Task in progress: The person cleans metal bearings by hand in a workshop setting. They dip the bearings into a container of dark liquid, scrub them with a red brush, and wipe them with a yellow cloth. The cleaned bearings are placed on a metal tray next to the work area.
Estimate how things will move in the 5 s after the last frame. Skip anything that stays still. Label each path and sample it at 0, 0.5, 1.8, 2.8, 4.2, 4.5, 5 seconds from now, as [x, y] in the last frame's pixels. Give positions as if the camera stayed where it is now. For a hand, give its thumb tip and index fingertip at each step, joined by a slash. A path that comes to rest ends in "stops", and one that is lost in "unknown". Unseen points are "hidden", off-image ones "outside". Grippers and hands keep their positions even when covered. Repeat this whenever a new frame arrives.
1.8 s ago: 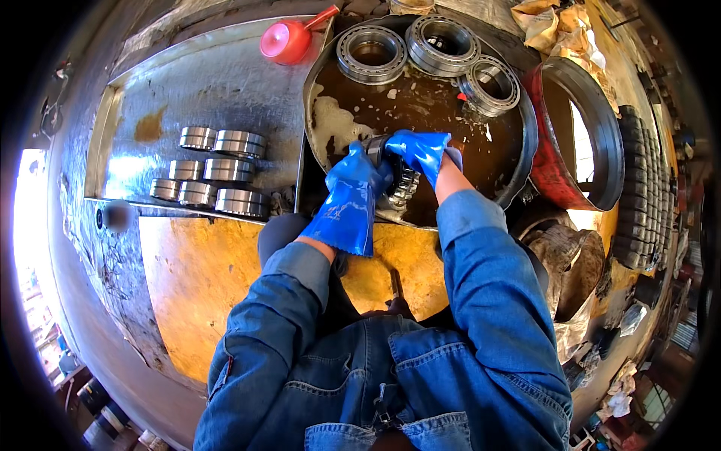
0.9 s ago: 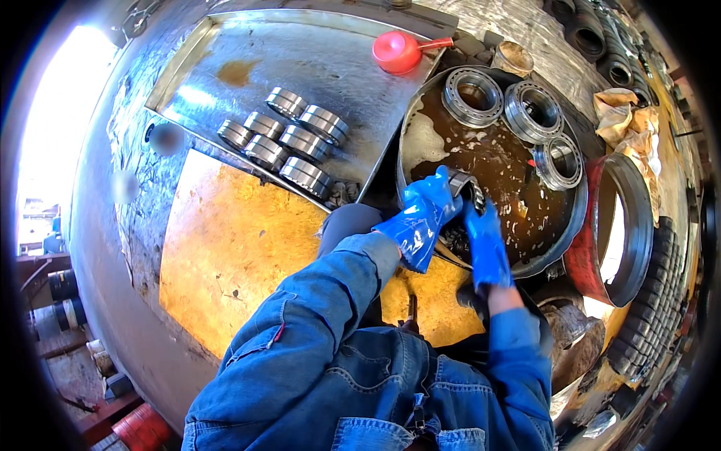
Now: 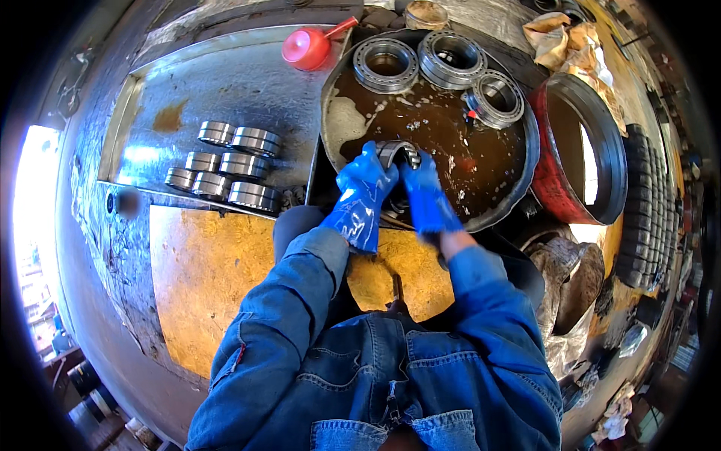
right hand: [401, 160]/[410, 150] [396, 156]/[396, 144] [393, 170]/[415, 158] [391, 171]/[407, 161] [389, 167]/[405, 163] [391, 160]/[399, 152] [390, 161]/[403, 153]

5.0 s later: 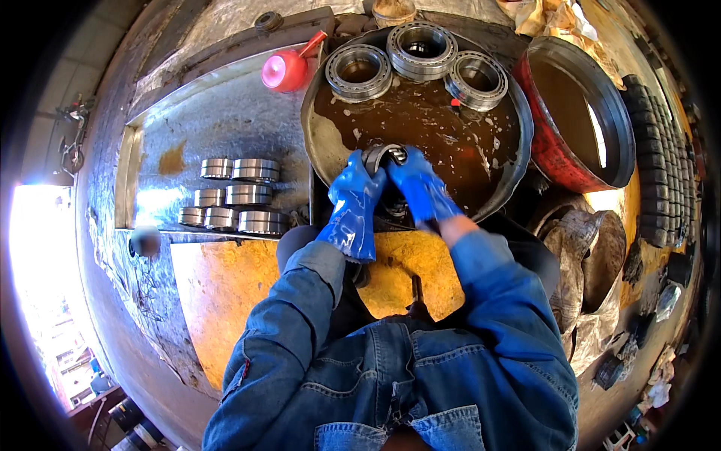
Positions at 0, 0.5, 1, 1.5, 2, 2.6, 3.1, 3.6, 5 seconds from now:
right hand: [386, 165]/[399, 154] [388, 168]/[406, 156] [387, 176]/[412, 158] [387, 179]/[412, 161] [388, 179]/[412, 160] [388, 171]/[405, 157] [388, 177]/[409, 161] [388, 181]/[406, 165] [382, 164]/[398, 152]

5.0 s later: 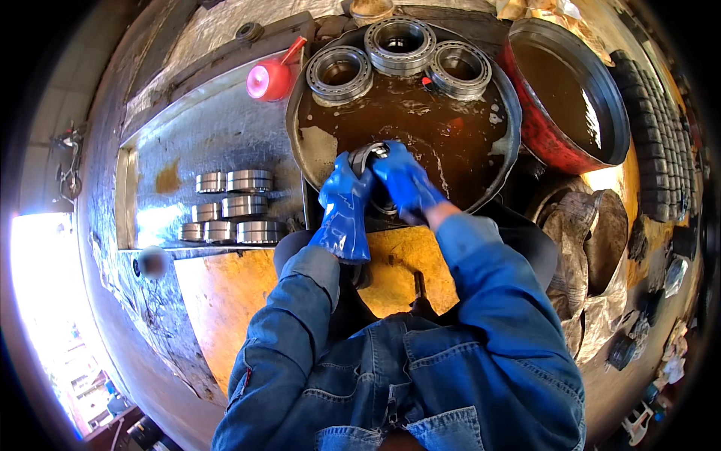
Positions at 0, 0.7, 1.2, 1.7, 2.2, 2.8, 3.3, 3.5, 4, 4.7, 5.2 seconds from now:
steel roller bearing: [372, 171] [371, 176] [377, 176] [373, 176] [381, 169] [395, 170] [372, 174] [367, 178] [391, 177] [358, 177] [394, 186]
brush with red-tipped black handle: [428, 86] [428, 86] [428, 86] [428, 86] [428, 86] [434, 101] [421, 136] [402, 161] [452, 148] [413, 141] [436, 148]
left hand: [371, 167]/[346, 155] [361, 170]/[340, 154] [370, 149]/[368, 151] [378, 157]/[370, 156] [393, 169]/[363, 151] [397, 188]/[386, 160] [381, 189]/[370, 162] [375, 192]/[365, 163] [397, 180]/[393, 157] [367, 181]/[353, 163] [396, 178]/[389, 161]
right hand: [373, 162]/[390, 149] [404, 200]/[405, 195] [388, 192]/[387, 185] [380, 206]/[378, 195] [441, 125]/[460, 118] [436, 117]/[445, 112] [426, 123]/[424, 127] [387, 161]/[385, 157] [438, 142]/[433, 153] [401, 130]/[398, 143] [420, 144]/[422, 154]

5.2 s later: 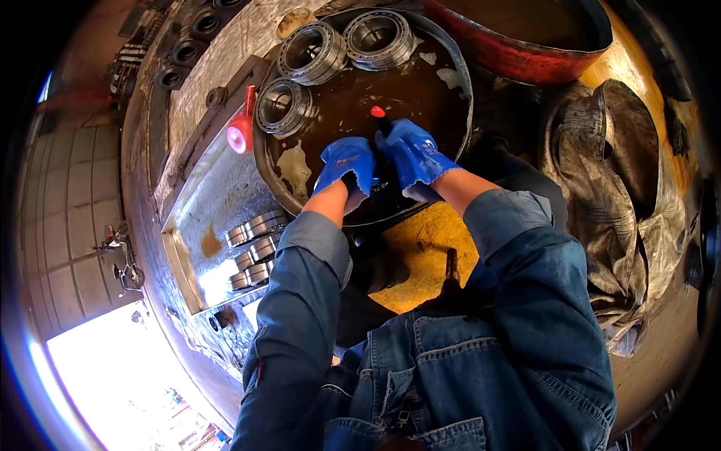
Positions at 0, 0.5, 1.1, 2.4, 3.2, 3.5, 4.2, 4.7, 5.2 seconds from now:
steel roller bearing: [374, 180] [335, 189] hidden [346, 186] [348, 179] [341, 183] [345, 180] [349, 180] [360, 176]
brush with red-tipped black handle: [384, 131] [352, 139] [391, 127] [351, 125] [377, 134] [358, 174] [361, 164] [352, 187] [383, 176]
left hand: [371, 173]/[362, 159] [340, 204]/[323, 178] [373, 180]/[360, 155] [342, 192]/[328, 167] [351, 175]/[342, 160] [337, 175]/[331, 170] [330, 166]/[337, 167] [330, 161]/[340, 166] [335, 152]/[350, 156]
right hand: [376, 132]/[388, 138] [342, 131]/[351, 148] [376, 138]/[386, 139] [346, 116]/[353, 135] [368, 146]/[375, 145] [354, 180]/[351, 173] [347, 178]/[350, 176] [353, 189]/[361, 182] [399, 170]/[412, 166]

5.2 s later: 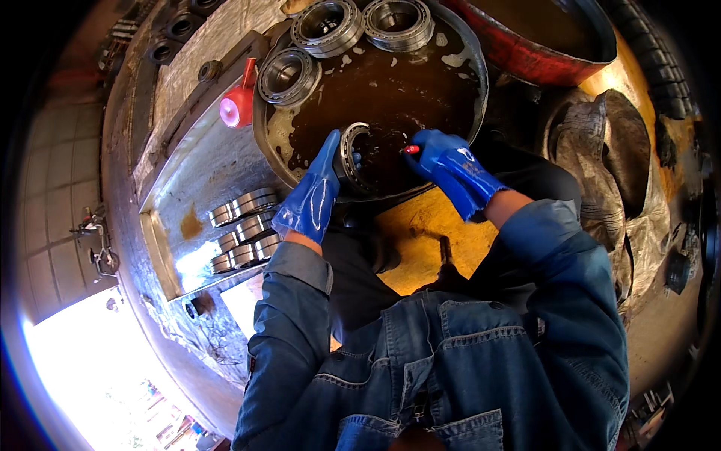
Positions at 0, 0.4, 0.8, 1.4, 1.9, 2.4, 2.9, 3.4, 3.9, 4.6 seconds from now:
steel roller bearing: [360, 158] [363, 154] [364, 155] [364, 159] [369, 152] [355, 140] [366, 128] [358, 132] [378, 125] [362, 139]
brush with red-tipped black handle: [403, 151] [409, 144] [410, 145] [422, 145] [417, 117] [416, 108] [415, 96] [414, 86] stops
left hand: [337, 132]/[351, 138] [327, 132]/[345, 128] [320, 139]/[337, 130] [323, 135]/[344, 131] [340, 131]/[354, 118] [344, 139]/[362, 124] [344, 134]/[367, 127] [326, 131]/[363, 137] [348, 123]/[367, 124] [341, 128]/[361, 125]
right hand: [406, 152]/[417, 150] [412, 151]/[424, 148] [410, 148]/[421, 142] [412, 148]/[424, 140] [409, 100]/[424, 99] [368, 139]/[377, 119] [381, 119]/[390, 102] [369, 120]/[382, 107] [356, 132]/[363, 125] [359, 137]/[371, 123]

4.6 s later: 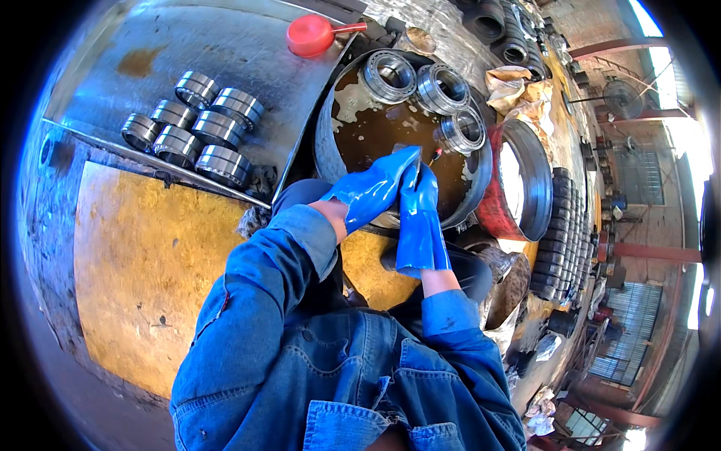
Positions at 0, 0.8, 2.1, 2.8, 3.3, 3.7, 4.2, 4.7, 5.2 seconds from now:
left hand: [414, 150]/[424, 161] [393, 147]/[401, 146] [391, 138]/[402, 146] [403, 143]/[409, 151] stops

